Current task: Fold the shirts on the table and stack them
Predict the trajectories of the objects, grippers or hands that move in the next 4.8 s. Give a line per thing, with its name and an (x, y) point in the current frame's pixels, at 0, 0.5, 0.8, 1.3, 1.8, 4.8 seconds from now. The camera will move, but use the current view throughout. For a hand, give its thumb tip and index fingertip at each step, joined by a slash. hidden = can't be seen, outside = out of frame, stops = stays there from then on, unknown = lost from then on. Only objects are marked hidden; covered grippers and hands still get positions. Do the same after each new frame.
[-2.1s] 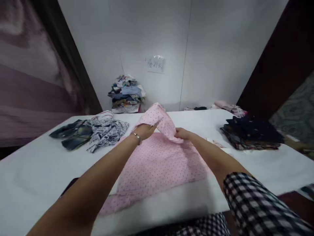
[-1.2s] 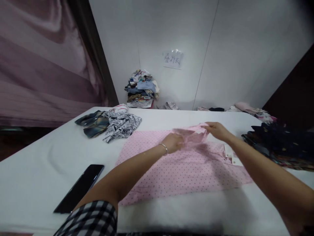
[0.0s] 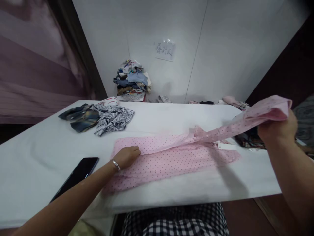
pink polka-dot shirt: (174, 155) (173, 155) (177, 154) (176, 156) (164, 153) (179, 156)
left hand: (137, 155)/(137, 158) (152, 150)/(152, 151) (182, 150)/(181, 145) (170, 138)/(181, 127) (144, 140)/(155, 137) (121, 153)/(116, 154)

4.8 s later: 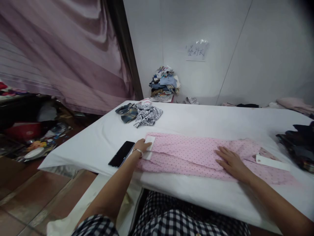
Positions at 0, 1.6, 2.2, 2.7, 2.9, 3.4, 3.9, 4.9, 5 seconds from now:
pink polka-dot shirt: (201, 157) (187, 155) (189, 157) (204, 158) (207, 157) (218, 158) (217, 158) (225, 157) (223, 156)
right hand: (217, 162)/(214, 152) (240, 138)/(237, 137) (210, 148)/(210, 140) (188, 157)/(188, 146) (180, 163)/(179, 152) (205, 149)/(204, 145) (181, 164)/(182, 150) (248, 159)/(240, 154) (240, 162)/(240, 154)

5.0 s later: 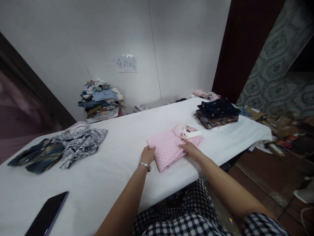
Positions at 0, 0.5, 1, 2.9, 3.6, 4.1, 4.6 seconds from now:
pink polka-dot shirt: (171, 147) (164, 145) (158, 153) (163, 152) (159, 150) (152, 122) (155, 159)
left hand: (155, 147)/(150, 146) (148, 144)/(146, 143) (143, 147)/(139, 142) (162, 134)/(157, 129) (159, 129)/(154, 128) (138, 127)/(137, 126) (136, 160)/(138, 159)
right hand: (180, 145)/(180, 139) (175, 149)/(173, 138) (172, 140)/(169, 137) (178, 153)/(180, 147) (173, 150)/(179, 139) (172, 131)/(175, 117) (173, 152)/(176, 141)

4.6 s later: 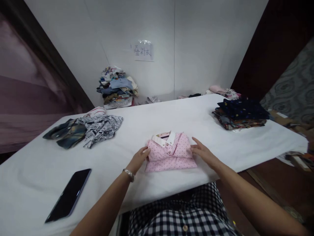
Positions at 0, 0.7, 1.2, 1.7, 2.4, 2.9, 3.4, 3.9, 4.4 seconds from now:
left hand: (151, 150)/(152, 149) (154, 153)/(151, 148) (154, 149)/(151, 145) (158, 166)/(148, 148) (149, 168)/(143, 146) (154, 155)/(144, 146) (153, 165)/(148, 149) (152, 154)/(148, 143) (153, 154)/(146, 148)
right hand: (190, 148)/(192, 137) (189, 153)/(189, 140) (180, 148)/(180, 140) (190, 157)/(192, 143) (196, 156)/(194, 143) (189, 153)/(193, 141) (190, 162)/(190, 146) (190, 150)/(190, 139) (188, 152)/(192, 139)

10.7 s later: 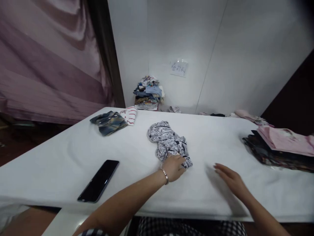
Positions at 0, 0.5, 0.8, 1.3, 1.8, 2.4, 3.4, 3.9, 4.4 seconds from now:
black-and-white patterned shirt: (169, 142) (171, 144) (187, 155) (201, 167) (203, 157) (203, 157) (189, 156) (181, 156) (196, 162)
left hand: (184, 170)/(187, 162) (170, 167)/(170, 160) (174, 166)/(173, 159) (181, 148)/(183, 146) (217, 124)/(221, 113) (178, 155)/(171, 156) unknown

